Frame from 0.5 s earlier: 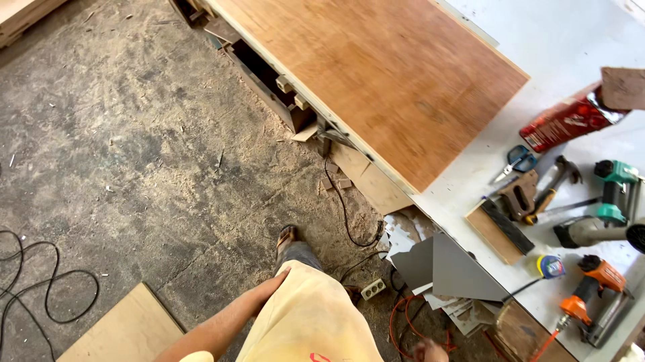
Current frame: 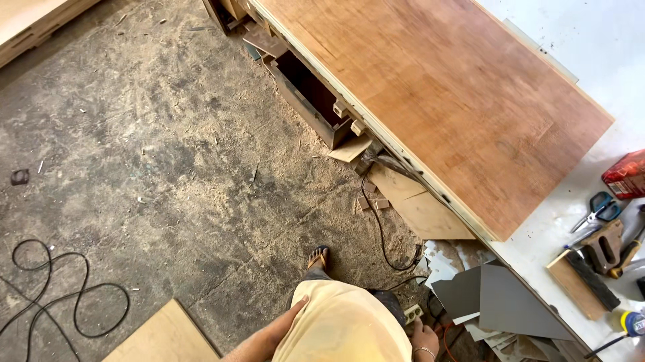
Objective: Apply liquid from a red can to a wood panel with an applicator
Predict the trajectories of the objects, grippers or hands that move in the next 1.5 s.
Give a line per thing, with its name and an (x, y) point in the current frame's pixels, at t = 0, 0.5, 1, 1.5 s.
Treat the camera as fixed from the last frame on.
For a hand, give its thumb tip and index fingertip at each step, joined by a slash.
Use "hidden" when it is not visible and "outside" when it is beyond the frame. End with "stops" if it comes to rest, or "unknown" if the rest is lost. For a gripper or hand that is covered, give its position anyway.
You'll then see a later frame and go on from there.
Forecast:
left hand: (308, 293)/(323, 318) (303, 276)/(316, 295) (315, 269)/(321, 288) (338, 248)/(330, 251)
right hand: (417, 313)/(412, 332) (412, 273)/(420, 276) (420, 280)/(451, 273) (447, 306)/(479, 309)

